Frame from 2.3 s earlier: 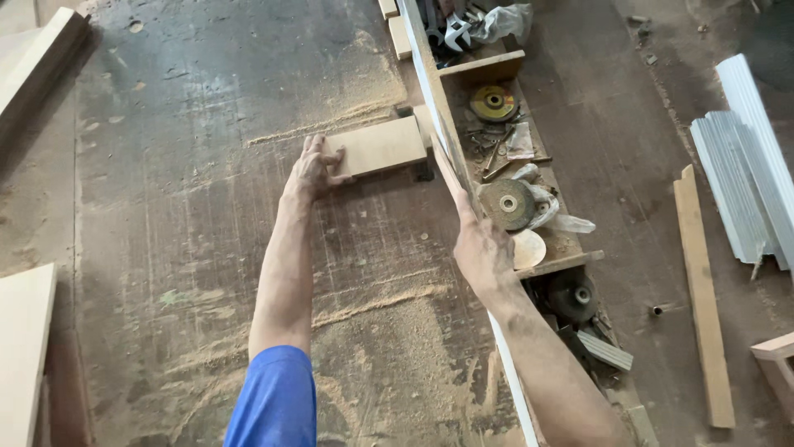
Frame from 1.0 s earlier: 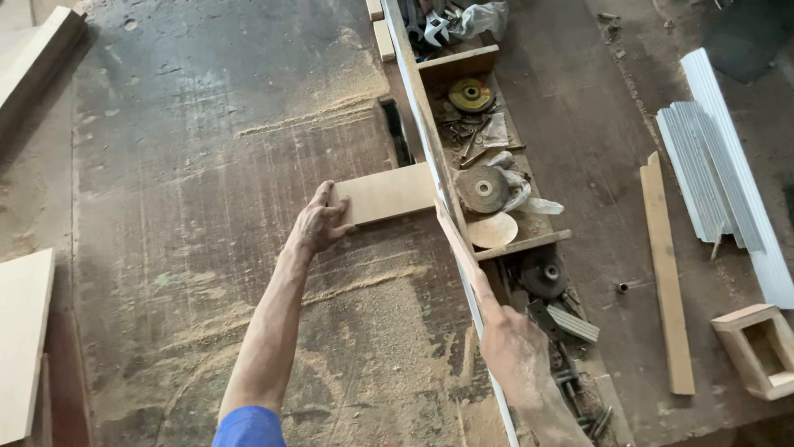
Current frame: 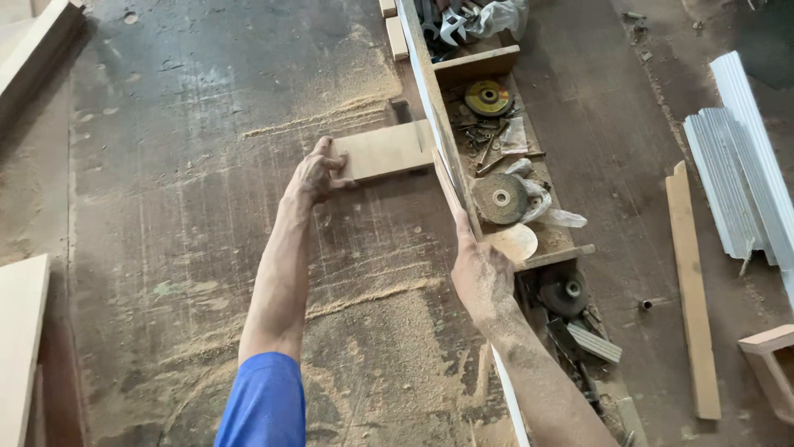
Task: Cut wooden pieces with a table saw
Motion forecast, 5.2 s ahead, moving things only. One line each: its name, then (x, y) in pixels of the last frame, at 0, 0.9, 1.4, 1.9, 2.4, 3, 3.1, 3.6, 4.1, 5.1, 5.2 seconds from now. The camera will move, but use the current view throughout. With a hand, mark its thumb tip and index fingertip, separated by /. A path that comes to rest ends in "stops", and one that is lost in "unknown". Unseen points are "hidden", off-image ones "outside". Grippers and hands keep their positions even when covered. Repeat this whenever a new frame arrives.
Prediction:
light wooden board: (380, 151) (376, 247) (400, 216) (396, 201) (387, 164) (356, 141) (344, 169) (408, 228) (413, 225) (391, 150) (389, 143)
long wooden push stick: (452, 199) (522, 132) (487, 288) (473, 262) (457, 215) (429, 121) (427, 98) (474, 159) (485, 295) (445, 197) (443, 189)
small cut wooden block: hidden hidden hidden hidden hidden (400, 72) (399, 51) (385, 25) stops
left hand: (350, 184)/(349, 162) (357, 285)/(349, 253) (386, 250)/(377, 216) (379, 235)/(375, 205) (372, 197)/(367, 168) (346, 176)/(340, 152) (335, 204)/(327, 179) (389, 262)/(373, 217) (387, 263)/(373, 220) (362, 186)/(354, 152) (361, 177)/(351, 144)
right hand: (470, 259)/(460, 217) (530, 214)/(541, 159) (516, 364)/(518, 312) (498, 335)/(491, 282) (478, 280)/(471, 235) (449, 164)/(443, 131) (442, 130)/(435, 100) (504, 237)/(511, 190) (517, 378)/(515, 324) (466, 261)/(460, 219) (462, 249)/(456, 208)

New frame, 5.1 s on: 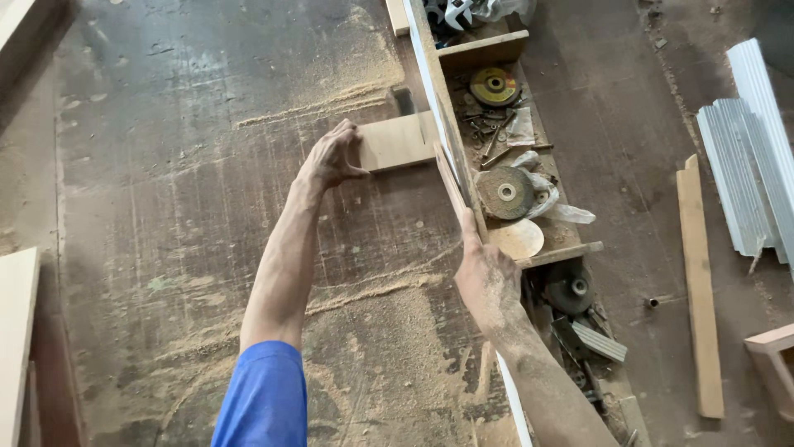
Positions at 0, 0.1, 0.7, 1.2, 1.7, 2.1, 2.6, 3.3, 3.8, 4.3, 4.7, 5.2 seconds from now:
light wooden board: (396, 142) (393, 134) (362, 247) (429, 229) (428, 227) (419, 192) (403, 143) (400, 233) (434, 219) (425, 184) (418, 162) (416, 145)
long wooden push stick: (454, 194) (451, 185) (436, 23) (521, 275) (494, 304) (477, 257) (454, 197) (446, 81) (496, 305) (474, 249) (466, 224) (459, 203)
left hand: (366, 180)/(357, 144) (365, 170)/(354, 135) (343, 284)/(328, 243) (410, 262)/(400, 223) (410, 266)/(402, 224) (400, 229)/(393, 189) (383, 178)/(380, 144) (392, 266)/(379, 225) (425, 251)/(420, 224) (416, 213)/(413, 198) (410, 195)/(405, 173) (405, 180)/(394, 155)
right hand: (475, 261)/(469, 217) (471, 249)/(465, 205) (455, 89)/(458, 45) (552, 352)/(554, 304) (561, 396)/(558, 382) (509, 337)/(500, 281) (477, 265)/(468, 220) (481, 153)/(487, 106) (524, 380)/(525, 328) (502, 325)/(493, 273) (490, 293)/(483, 246) (479, 268)/(476, 224)

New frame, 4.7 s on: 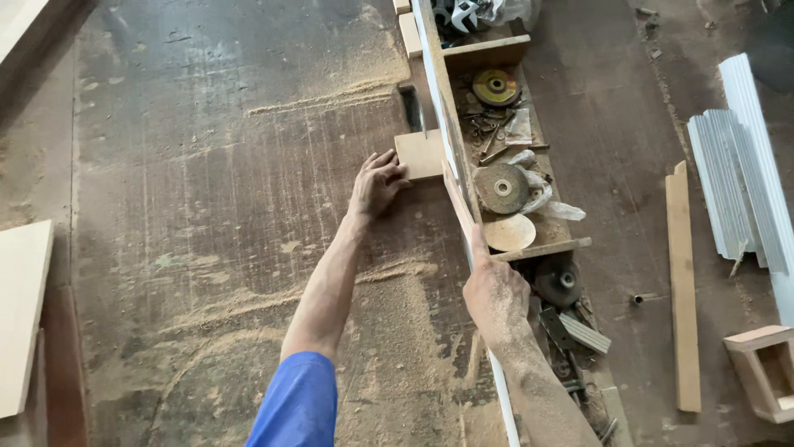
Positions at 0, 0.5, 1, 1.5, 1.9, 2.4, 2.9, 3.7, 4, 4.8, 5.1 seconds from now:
light wooden board: (419, 155) (418, 139) (405, 116) (365, 226) (445, 239) (446, 231) (438, 188) (429, 154) (427, 149) (424, 132) (422, 124)
long wooden push stick: (462, 211) (455, 191) (447, 161) (428, 19) (522, 264) (488, 306) (475, 255) (464, 216) (461, 210) (455, 190) (452, 178)
small cut wooden block: hidden hidden (422, 104) (398, 14) stops
left hand: (411, 186)/(406, 165) (406, 172)/(397, 148) (396, 146)/(389, 121) (367, 252)/(345, 225) (444, 268)/(431, 241) (439, 260)/(439, 256) (428, 212)/(429, 210) (420, 188)/(417, 171) (420, 182)/(417, 159) (417, 165)/(410, 143) (418, 157)/(402, 132)
right hand: (480, 275)/(476, 233) (472, 253)/(471, 213) (464, 215)/(462, 181) (440, 90)/(442, 91) (539, 342)/(549, 304) (511, 382)/(511, 333) (495, 329)/(491, 277) (484, 280)/(480, 239) (484, 275)/(479, 234) (474, 251)/(472, 210) (467, 238)/(465, 198)

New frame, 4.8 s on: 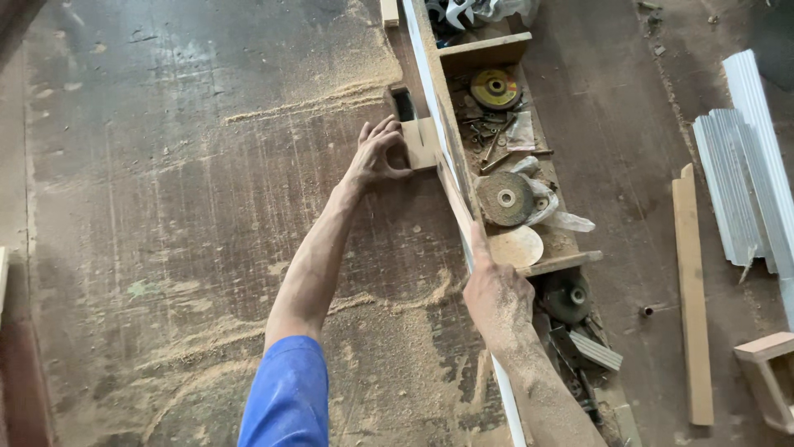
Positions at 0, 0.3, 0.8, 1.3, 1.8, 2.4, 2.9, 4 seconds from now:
light wooden board: (421, 143) (418, 134) (403, 123) (313, 267) (454, 242) (462, 245) (459, 218) (453, 179)
long wooden push stick: (458, 209) (454, 196) (448, 177) (418, 65) (558, 285) (509, 350) (493, 300) (477, 238)
small cut wooden block: hidden hidden (415, 112) (386, 24) (391, 13) hidden hidden hidden
left hand: (413, 177)/(404, 153) (413, 168)/(394, 141) (405, 154)/(387, 129) (330, 297)/(303, 287) (456, 278)/(440, 252) (455, 278)/(452, 258) (468, 260)/(454, 224) (379, 446)/(379, 419)
right hand: (480, 277)/(477, 230) (473, 263)/(468, 218) (470, 240)/(467, 198) (448, 104)/(432, 69) (581, 381)/(598, 330) (534, 421)/(530, 369) (512, 375)/(501, 338) (496, 301)/(493, 253)

